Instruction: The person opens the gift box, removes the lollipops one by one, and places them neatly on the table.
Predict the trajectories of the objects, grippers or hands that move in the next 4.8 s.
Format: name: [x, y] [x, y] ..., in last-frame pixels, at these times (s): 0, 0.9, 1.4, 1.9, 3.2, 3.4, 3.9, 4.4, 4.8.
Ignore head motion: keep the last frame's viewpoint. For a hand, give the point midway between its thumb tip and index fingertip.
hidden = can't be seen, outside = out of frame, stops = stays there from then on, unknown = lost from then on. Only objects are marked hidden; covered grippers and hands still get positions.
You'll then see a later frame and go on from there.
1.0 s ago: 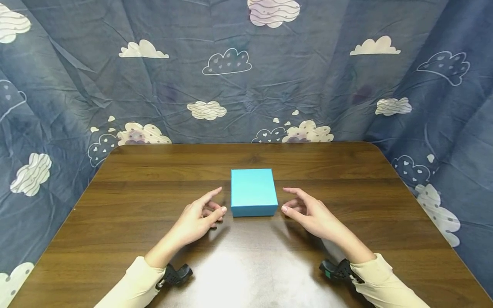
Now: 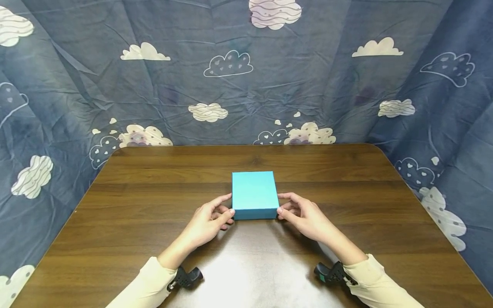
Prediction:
blue gift box lid: [255, 192] [254, 194] [253, 192] [252, 192] [250, 181] [247, 179] [237, 176] [229, 176] [222, 177]
left hand: [241, 202] [240, 205] [238, 203] [238, 202] [235, 194] [232, 192] [221, 187] [212, 186] [205, 187]
right hand: [283, 202] [283, 204] [281, 202] [281, 202] [280, 193] [278, 191] [269, 187] [261, 189] [256, 189]

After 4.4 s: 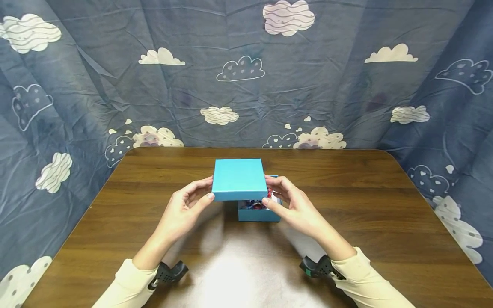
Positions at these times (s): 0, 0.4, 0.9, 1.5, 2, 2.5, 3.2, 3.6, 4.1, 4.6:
blue gift box lid: [240, 179] [233, 179] [230, 180] [224, 184] [216, 187] [207, 196] [194, 200] [191, 206] [191, 211] [188, 208]
left hand: [223, 188] [216, 189] [214, 187] [213, 191] [205, 197] [196, 206] [182, 211] [180, 216] stops
right hand: [270, 193] [265, 192] [262, 192] [256, 196] [248, 198] [238, 205] [223, 210] [219, 214] [218, 220] [216, 218]

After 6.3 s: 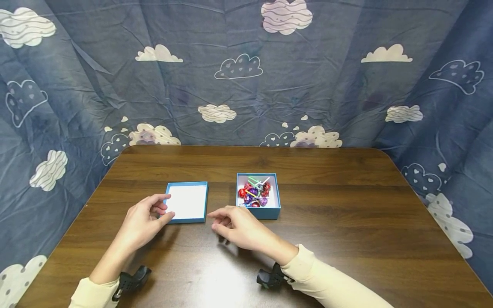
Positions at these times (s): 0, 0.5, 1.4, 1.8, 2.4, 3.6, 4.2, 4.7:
left hand: [181, 205] [193, 200] [216, 197] [227, 194] [242, 196] [246, 197] stops
right hand: [219, 221] [230, 212] [262, 193] [271, 185] [262, 187] [256, 193] [260, 187] [272, 184]

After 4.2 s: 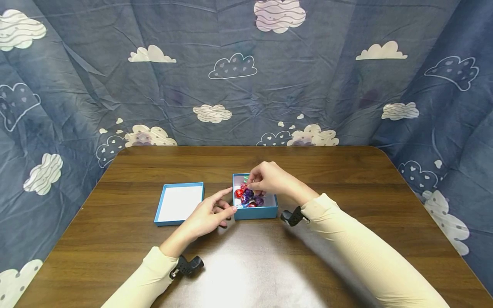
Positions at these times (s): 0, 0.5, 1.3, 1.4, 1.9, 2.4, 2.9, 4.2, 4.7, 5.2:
purple lollipop with yellow stick: [258, 198] [258, 195] [259, 187] [263, 185] [274, 178] [288, 178] [293, 183] stops
right hand: [256, 187] [268, 184] [279, 179] [282, 179] [297, 175] [312, 177] [315, 180] [316, 184] [316, 184] [315, 179]

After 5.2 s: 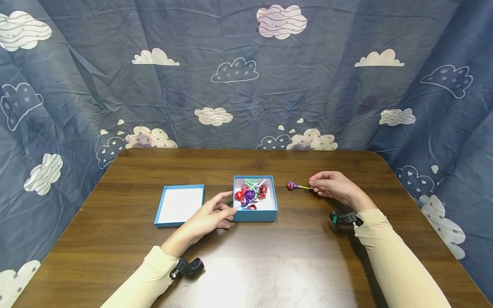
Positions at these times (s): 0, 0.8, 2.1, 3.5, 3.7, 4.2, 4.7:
right hand: [314, 182] [299, 174] [264, 179] [253, 184] stops

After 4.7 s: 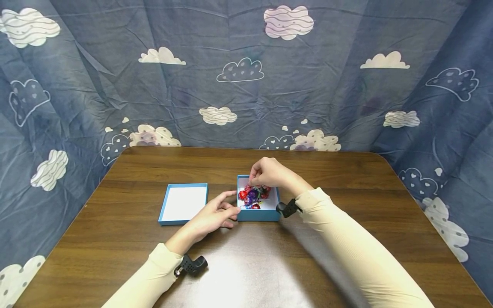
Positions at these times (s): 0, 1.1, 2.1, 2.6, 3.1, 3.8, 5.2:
red lollipop with green stick: [263, 193] [262, 192] [267, 187] [272, 186] [280, 183] [290, 187] [298, 197]
right hand: [258, 183] [273, 180] [288, 179] [296, 179] [305, 177] [315, 181] [323, 194]

